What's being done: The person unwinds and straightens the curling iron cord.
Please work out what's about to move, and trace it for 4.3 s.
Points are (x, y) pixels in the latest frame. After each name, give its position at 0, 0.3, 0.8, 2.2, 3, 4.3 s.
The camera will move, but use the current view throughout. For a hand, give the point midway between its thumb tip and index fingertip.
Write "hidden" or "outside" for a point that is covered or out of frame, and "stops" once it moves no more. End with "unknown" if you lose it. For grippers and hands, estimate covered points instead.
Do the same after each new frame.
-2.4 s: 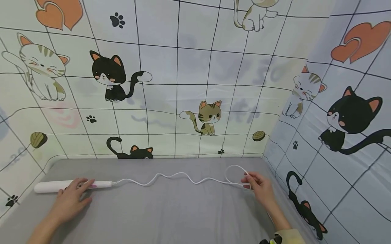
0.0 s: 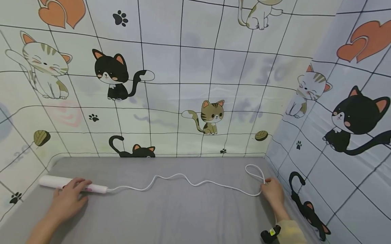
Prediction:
right hand: (268, 184) (269, 182) (263, 178) (250, 176) (257, 169) (243, 186)

